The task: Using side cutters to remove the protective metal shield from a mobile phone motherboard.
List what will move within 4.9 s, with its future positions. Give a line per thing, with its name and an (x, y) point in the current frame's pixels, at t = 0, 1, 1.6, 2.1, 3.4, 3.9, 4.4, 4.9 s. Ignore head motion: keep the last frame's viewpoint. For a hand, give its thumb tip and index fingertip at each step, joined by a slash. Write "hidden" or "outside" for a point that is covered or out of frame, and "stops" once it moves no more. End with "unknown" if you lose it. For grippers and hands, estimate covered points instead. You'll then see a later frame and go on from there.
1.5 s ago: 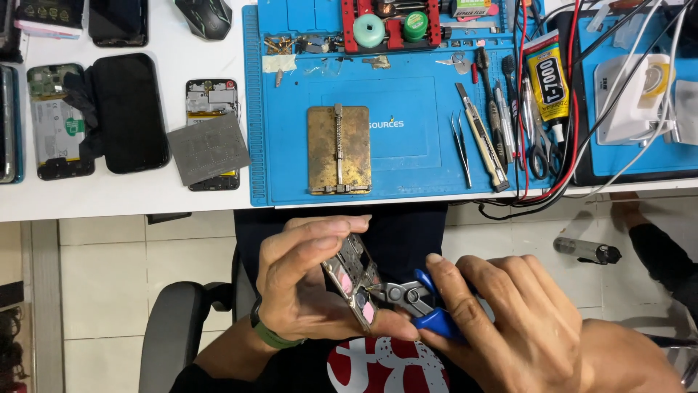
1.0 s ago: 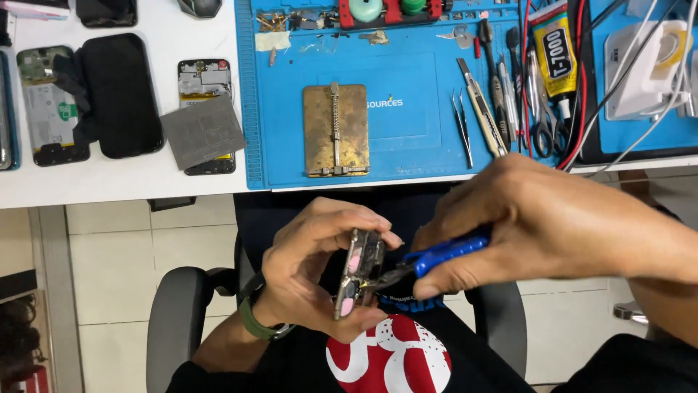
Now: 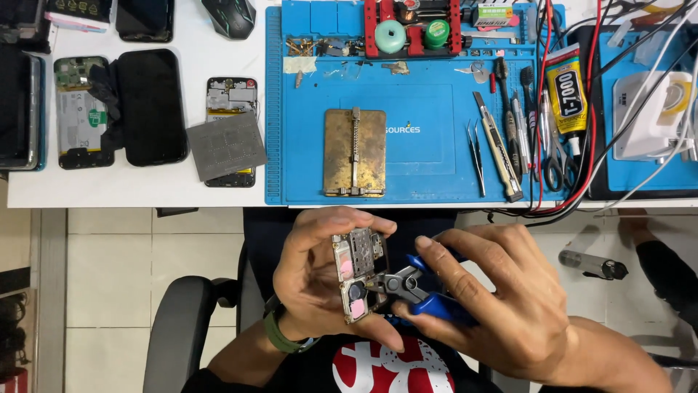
phone motherboard with pink pads: (360, 273) (366, 291) (379, 286) (370, 274) (398, 304) (379, 274) (371, 276) (376, 284)
blue-handled side cutters: (417, 289) (431, 305) (444, 290) (431, 290) (454, 296) (440, 289) (429, 289) (433, 296)
left hand: (397, 350)/(345, 225) (404, 328)/(351, 245) (409, 331)/(380, 240) (409, 330)/(356, 226) (420, 338)/(405, 258) (404, 318)/(384, 228) (405, 327)/(366, 230) (406, 330)/(372, 235)
right hand: (398, 309)/(422, 243) (413, 327)/(434, 265) (448, 331)/(434, 269) (415, 308)/(441, 241) (462, 330)/(441, 289) (430, 315)/(452, 249) (410, 306)/(437, 245) (415, 316)/(444, 258)

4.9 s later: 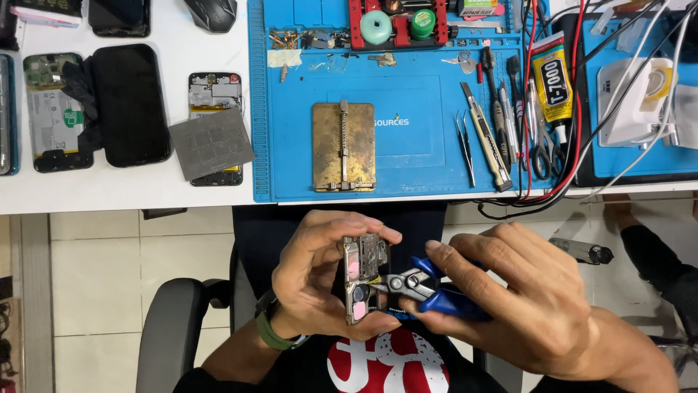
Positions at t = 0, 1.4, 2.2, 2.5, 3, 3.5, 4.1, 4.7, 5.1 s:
phone motherboard with pink pads: (365, 277) (362, 279) (374, 289) (375, 278) (365, 272) (370, 278) (369, 277) (366, 286) (366, 287)
blue-handled side cutters: (423, 287) (419, 281) (435, 290) (436, 278) (421, 279) (429, 291) stops
left hand: (396, 322)/(360, 228) (393, 335)/(360, 229) (395, 343)/(389, 244) (390, 333)/(393, 238) (368, 341)/(381, 223) (384, 343)/(387, 232) (414, 322)/(372, 243) (408, 317)/(373, 253) (411, 317)/(372, 250)
right hand: (406, 308)/(433, 249) (403, 300)/(428, 236) (435, 329)/(436, 264) (434, 313)/(430, 261) (410, 305)/(438, 243) (408, 309)/(438, 257) (414, 306)/(441, 262) (419, 315)/(450, 256) (419, 308)/(452, 251)

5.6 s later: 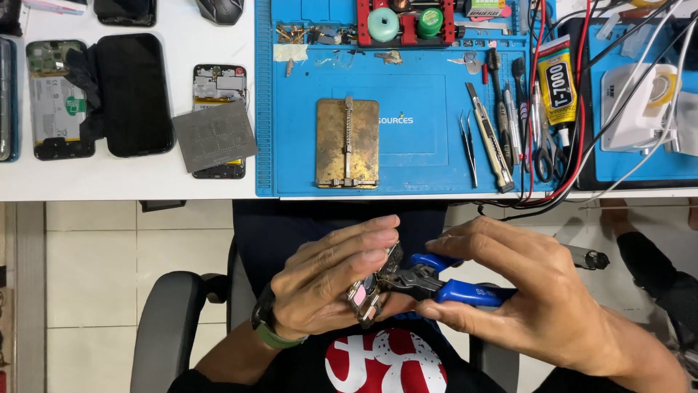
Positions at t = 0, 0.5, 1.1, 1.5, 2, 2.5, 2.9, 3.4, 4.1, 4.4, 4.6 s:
phone motherboard with pink pads: (373, 284) (372, 281) (370, 282) (374, 282) (373, 288) (380, 304) (373, 296) (370, 292) (367, 300) (368, 312) (365, 311)
blue-handled side cutters: (434, 283) (431, 273) (425, 278) (431, 284) (431, 297) (441, 290) (430, 297) (427, 298) (425, 308) (431, 308) (425, 306)
left hand: (416, 299)/(381, 251) (417, 313)/(376, 241) (418, 323)/(375, 246) (411, 313)/(376, 248) (413, 322)/(376, 254) (417, 327)/(391, 267) (417, 335)/(372, 266) (389, 315)/(368, 272) (404, 332)/(365, 274) (414, 345)/(373, 274) (411, 343)/(369, 271)
right hand: (424, 315)/(433, 252) (414, 291)/(459, 240) (410, 308)/(433, 235) (414, 309)/(448, 247) (421, 316)/(453, 266) (446, 328)/(439, 271) (412, 317)/(441, 253) (404, 321)/(447, 259) (413, 325)/(447, 274) (413, 331)/(442, 270) (406, 327)/(438, 264)

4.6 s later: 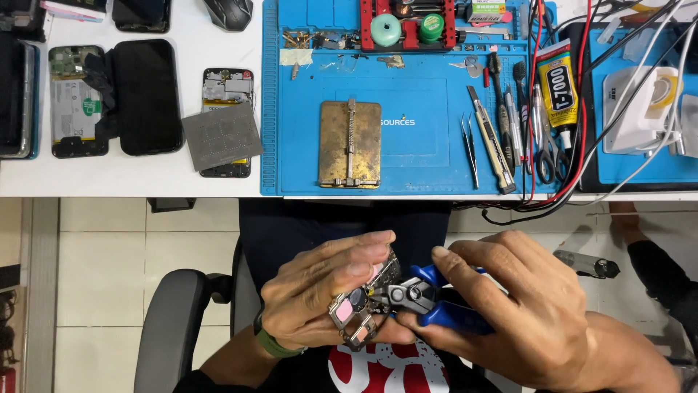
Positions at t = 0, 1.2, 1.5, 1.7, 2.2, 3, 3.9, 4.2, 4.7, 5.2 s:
phone motherboard with pink pads: (363, 299) (362, 301) (359, 295) (358, 292) (355, 289) (353, 297) (351, 299) (351, 298) (354, 296) (353, 311)
blue-handled side cutters: (423, 297) (420, 302) (416, 299) (414, 300) (408, 302) (407, 305) (408, 302) (411, 299) (408, 305) (416, 303)
left hand: (409, 333)/(367, 258) (406, 346)/(364, 264) (377, 323)/(360, 266) (380, 315)/(358, 266) (388, 318)/(355, 266) (398, 346)/(351, 269) (396, 339)/(350, 269) (396, 339)/(352, 264) (395, 342)/(353, 278) (388, 344)/(361, 281)
right hand: (404, 317)/(436, 255) (401, 324)/(432, 261) (394, 322)/(437, 259) (399, 326)/(437, 261) (399, 324)/(427, 261) (394, 326)/(426, 269) (390, 326)/(429, 263) (395, 325)/(438, 265) (394, 322)/(432, 265) (392, 324)/(431, 265)

